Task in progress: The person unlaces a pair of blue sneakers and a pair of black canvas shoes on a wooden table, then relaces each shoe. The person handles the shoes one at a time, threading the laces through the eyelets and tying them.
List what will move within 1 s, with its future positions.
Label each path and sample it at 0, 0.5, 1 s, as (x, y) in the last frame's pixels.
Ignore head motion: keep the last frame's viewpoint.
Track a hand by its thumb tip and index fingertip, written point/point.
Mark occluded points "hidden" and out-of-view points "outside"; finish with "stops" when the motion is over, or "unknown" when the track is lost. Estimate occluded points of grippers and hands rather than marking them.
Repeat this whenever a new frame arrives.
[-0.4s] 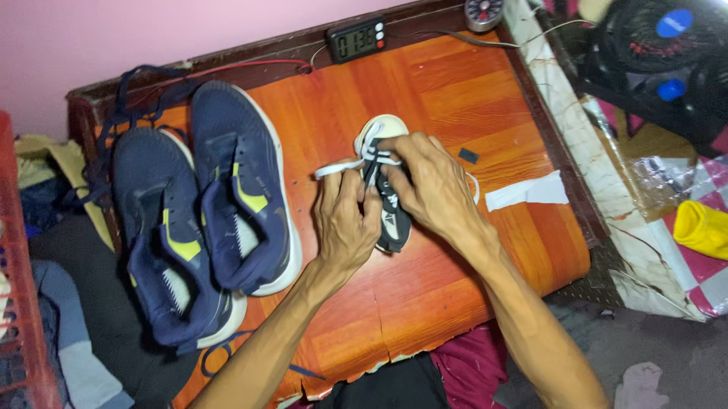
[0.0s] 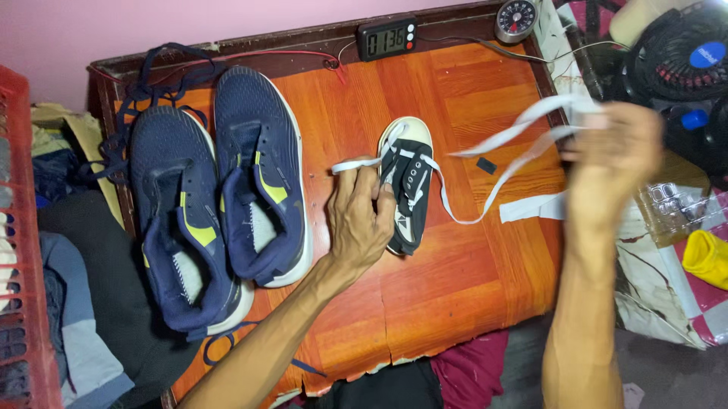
white shoelace: (478, 210) (427, 162) (421, 149)
left hand: (383, 188)/(379, 175) (367, 180)/(377, 137) (385, 147)/(382, 143)
right hand: (595, 113)/(596, 114) (428, 171)/(439, 144) (397, 187)/(414, 136)

